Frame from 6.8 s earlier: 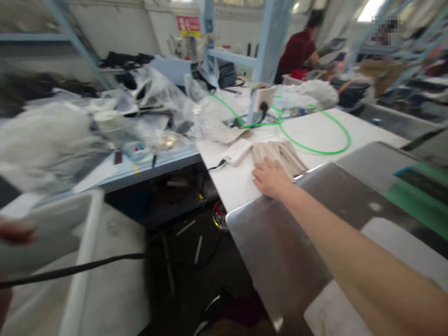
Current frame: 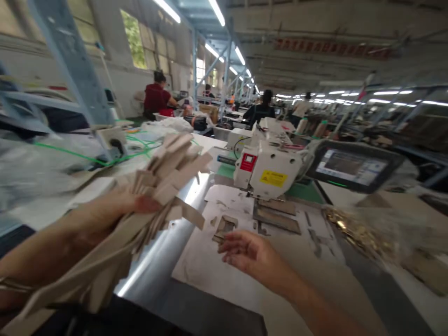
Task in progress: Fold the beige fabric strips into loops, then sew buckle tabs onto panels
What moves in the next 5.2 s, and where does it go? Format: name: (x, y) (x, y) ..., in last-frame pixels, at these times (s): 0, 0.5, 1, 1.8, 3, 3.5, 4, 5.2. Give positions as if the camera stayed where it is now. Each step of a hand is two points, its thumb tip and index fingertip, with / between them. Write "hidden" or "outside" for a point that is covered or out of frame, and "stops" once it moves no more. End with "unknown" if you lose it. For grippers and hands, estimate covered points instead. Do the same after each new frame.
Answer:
large bundle of beige fabric strips: hidden (239, 241) (248, 235) (257, 236) (256, 238) (262, 227) (255, 198) hidden
right hand: (228, 261)/(222, 242) (302, 221)/(281, 217) (299, 218)/(296, 220) (312, 218)/(300, 213) (292, 221)/(282, 226) (320, 215)/(302, 215) (259, 257)/(256, 230) (262, 233)/(250, 230)

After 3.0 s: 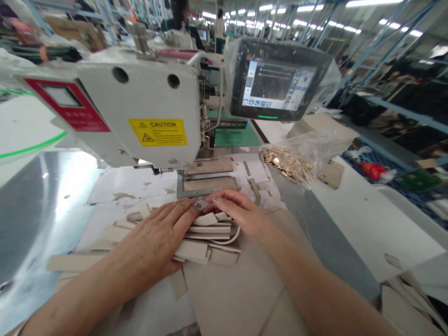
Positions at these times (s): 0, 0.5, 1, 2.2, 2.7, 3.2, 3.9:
large bundle of beige fabric strips: (171, 241) (174, 224) (132, 188) hidden hidden hidden hidden
few loose beige fabric strips: hidden hidden hidden (153, 238) (135, 261) (122, 266) (155, 224)
left hand: (168, 249)/(200, 213) (169, 231)/(173, 214) (153, 211)/(137, 182) unknown
right hand: (214, 196)/(209, 204) (250, 171)/(232, 177) (175, 274)/(173, 226) (179, 231)/(161, 232) (148, 289)/(154, 212) (143, 256)/(149, 238) (168, 224)/(171, 216)

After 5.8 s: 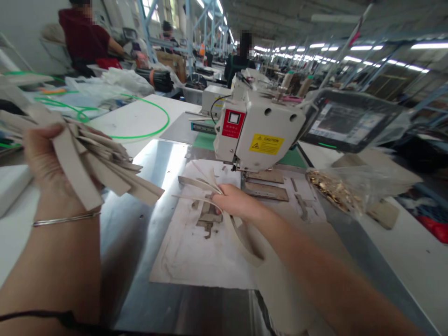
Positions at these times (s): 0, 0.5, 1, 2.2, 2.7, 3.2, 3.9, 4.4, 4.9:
large bundle of beige fabric strips: (74, 149) (167, 197) (190, 206) (193, 188) (192, 126) (255, 143) (247, 184) (247, 188) (238, 188)
few loose beige fabric strips: (214, 198) (231, 198) (208, 186) hidden hidden hidden hidden hidden hidden
left hand: (68, 127)/(72, 128) (176, 165)/(179, 163) unknown
right hand: (212, 200)/(212, 204) (220, 189)/(218, 190) (206, 201)/(202, 194) (186, 214)/(188, 171) (208, 205)/(204, 171) (244, 200)/(243, 171) (234, 217)/(236, 184) (234, 213)/(237, 183) (224, 219)/(224, 190)

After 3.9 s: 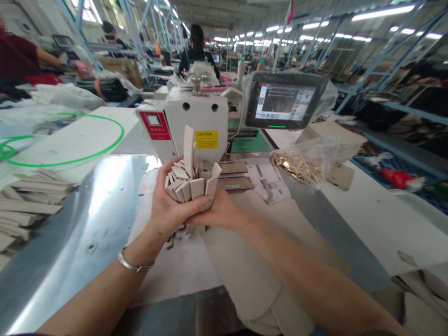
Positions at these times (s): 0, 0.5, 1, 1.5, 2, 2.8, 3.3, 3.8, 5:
large bundle of beige fabric strips: (190, 187) (188, 191) (182, 193) (141, 188) (126, 187) (175, 203) (183, 198) (199, 199) (210, 195)
beige fabric strip: hidden hidden hidden hidden (210, 188) (206, 226) (220, 290) (220, 290) hidden
long beige fabric strip: (189, 154) (187, 163) (189, 162) (94, 149) (69, 153) (139, 153) (173, 153) (215, 153) (226, 147)
left hand: (209, 199)/(181, 160) (206, 207)/(180, 163) (205, 201)/(192, 177) (146, 177)/(141, 170) (126, 172)/(126, 170) (190, 191)/(183, 184) (204, 199)/(196, 180) unknown
right hand: (182, 224)/(183, 188) (179, 220)/(179, 188) (174, 228)/(170, 198) (186, 208)/(186, 199) (224, 195)/(224, 196) (196, 199)/(188, 196) (176, 234)/(183, 182) (179, 217)/(187, 190) (194, 203)/(200, 187)

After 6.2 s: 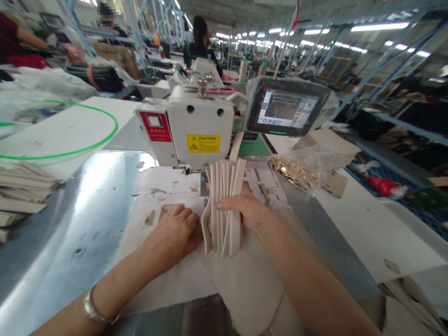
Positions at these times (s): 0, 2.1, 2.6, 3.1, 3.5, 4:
large bundle of beige fabric strips: (224, 205) (191, 199) (197, 200) (200, 201) (207, 204) (208, 205)
long beige fabric strip: (235, 151) (170, 174) (165, 176) (40, 132) hidden hidden
left hand: (195, 234)/(194, 235) (167, 188)/(184, 170) (163, 177)/(169, 173) (39, 125)/(55, 116) (181, 195)/(190, 191) (185, 198)/(194, 195)

